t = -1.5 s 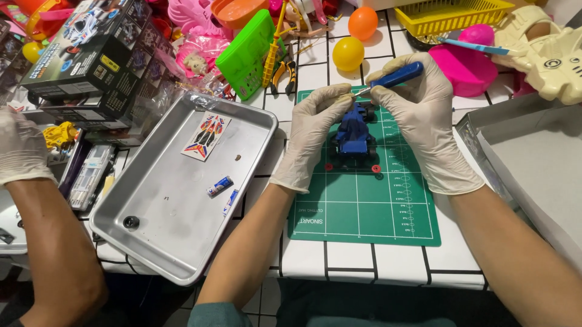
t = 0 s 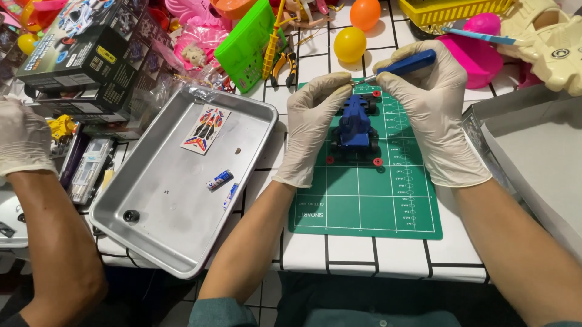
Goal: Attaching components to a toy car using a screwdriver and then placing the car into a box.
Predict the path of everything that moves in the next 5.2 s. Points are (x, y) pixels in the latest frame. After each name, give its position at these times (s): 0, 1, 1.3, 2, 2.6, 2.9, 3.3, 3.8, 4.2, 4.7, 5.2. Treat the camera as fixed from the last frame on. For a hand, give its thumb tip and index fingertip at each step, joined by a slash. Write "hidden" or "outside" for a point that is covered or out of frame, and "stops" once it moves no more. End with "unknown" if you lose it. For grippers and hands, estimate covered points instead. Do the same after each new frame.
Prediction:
blue-handled screwdriver: (400, 66) (399, 68) (398, 68) (418, 56) (401, 63) (394, 68) (391, 69) (389, 69) (383, 68) stops
left hand: (351, 90)/(348, 77) (353, 92)/(350, 85) (354, 92)/(351, 85) (342, 91)/(340, 77) (355, 110)/(359, 104) stops
right hand: (374, 74)/(398, 58) (372, 74)/(396, 59) (372, 75)/(398, 59) (394, 61)/(417, 44) (385, 74)/(401, 34) (378, 80)/(390, 41) (376, 79)/(387, 45) (375, 80)/(385, 47) (372, 78)/(382, 39) (373, 77)/(378, 42) (379, 71)/(378, 40)

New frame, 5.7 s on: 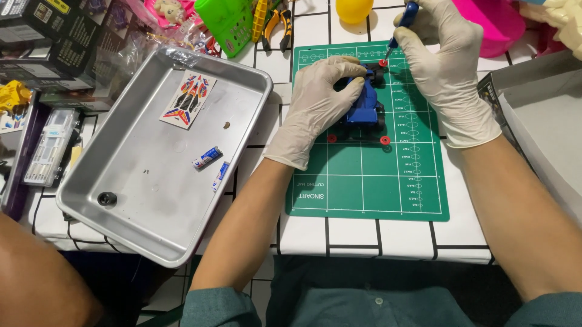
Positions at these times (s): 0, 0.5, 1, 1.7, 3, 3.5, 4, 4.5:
blue-handled screwdriver: (404, 25) (400, 25) (400, 26) (396, 28) stops
right hand: (396, 24)/outside (385, 27)/outside (394, 22)/outside (393, 25)/(392, 6) (387, 32)/(394, 6) (390, 35)/(393, 8) (381, 37)/(390, 4) (394, 32)/(392, 1)

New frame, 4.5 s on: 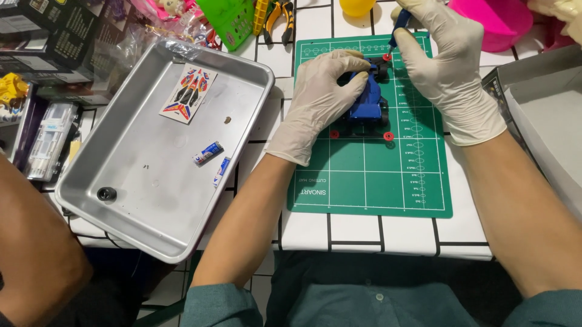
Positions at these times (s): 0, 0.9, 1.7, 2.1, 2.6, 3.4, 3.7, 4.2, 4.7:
blue-handled screwdriver: (401, 23) (403, 24) (409, 39) (416, 43) (415, 45) (416, 43) (414, 42) (430, 16) (419, 26)
left hand: (365, 74)/(371, 66) (365, 74)/(371, 66) (368, 72)/(374, 65) (373, 74)/(373, 56) (129, 167)/(135, 159) (146, 145)/(145, 143) (370, 96)/(373, 94) (358, 70)/(361, 69) (358, 78)/(361, 77)
right hand: (400, 24)/outside (395, 28)/outside (417, 29)/(411, 9) (411, 56)/(413, 26) (405, 67)/(405, 16) (408, 63)/(407, 16) (408, 65)/(404, 10) (395, 40)/outside (383, 50)/outside

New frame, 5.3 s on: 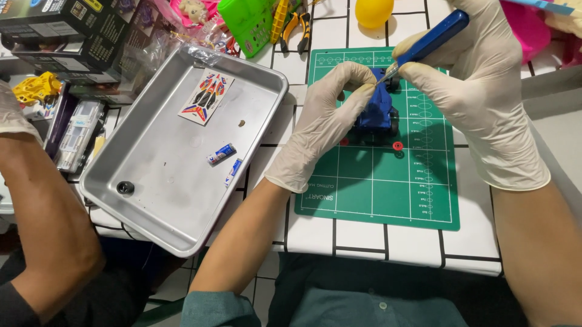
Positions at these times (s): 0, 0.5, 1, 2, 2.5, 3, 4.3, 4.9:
blue-handled screwdriver: (427, 42) (432, 44) (434, 41) (429, 47) (433, 44) (386, 80) (351, 115) (352, 118)
tiny metal screw: (376, 84) (376, 82) (374, 81) (376, 81) (373, 81) (356, 120) (340, 145) (343, 146)
left hand: (369, 88)/(372, 88) (371, 85)/(371, 86) (368, 83)/(374, 76) (371, 85)/(373, 81) (369, 83)/(375, 78) (337, 98)/(339, 97) (337, 136)/(342, 129) (345, 153)/(339, 137)
right hand: (394, 64)/outside (407, 55)/outside (411, 48)/outside (404, 57)/outside (411, 52)/outside (372, 94)/(382, 36) (347, 125)/(338, 96) (345, 127)/(340, 99)

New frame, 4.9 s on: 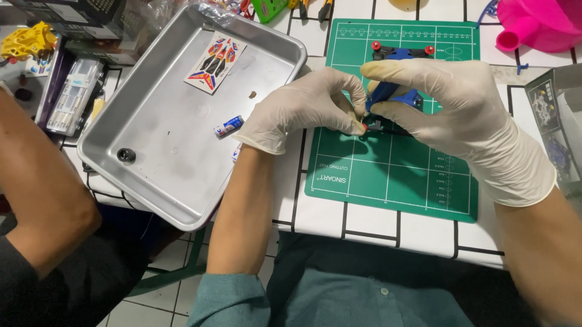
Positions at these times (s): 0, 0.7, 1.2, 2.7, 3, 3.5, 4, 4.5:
blue-handled screwdriver: (381, 94) (383, 92) (381, 93) (373, 102) (374, 101) (372, 104) (371, 109) (375, 108)
left hand: (364, 133)/(360, 115) (359, 129)/(359, 123) (360, 129)/(360, 123) (359, 134)/(360, 127) (358, 133)/(357, 128) (360, 132)/(355, 129) (358, 132)/(359, 129) (357, 134)/(361, 127)
right hand: (371, 104)/(372, 70) (372, 102)/(371, 67) (371, 104)/(371, 70) (366, 113)/(361, 82) (367, 115)/(361, 79) (370, 108)/(362, 80) (372, 109)/(365, 84) (373, 117)/(372, 86)

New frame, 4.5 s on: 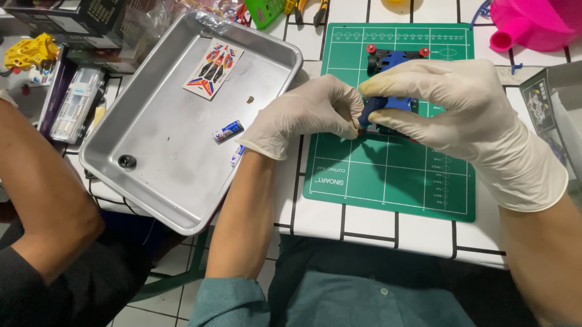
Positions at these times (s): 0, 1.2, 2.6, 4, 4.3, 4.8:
blue-handled screwdriver: (371, 109) (362, 119) (364, 118) (427, 48) (424, 49) (429, 45)
left hand: (355, 135)/(358, 129) (352, 135)/(361, 127) (353, 135)/(356, 128) (279, 120)/(277, 121) (160, 141)/(155, 133) (186, 127)/(190, 123)
right hand: (370, 118)/(367, 88) (362, 115)/(353, 97) (359, 124)/(353, 97) (428, 57)/(425, 49) (425, 58)/(424, 46) (437, 45)/(446, 4)

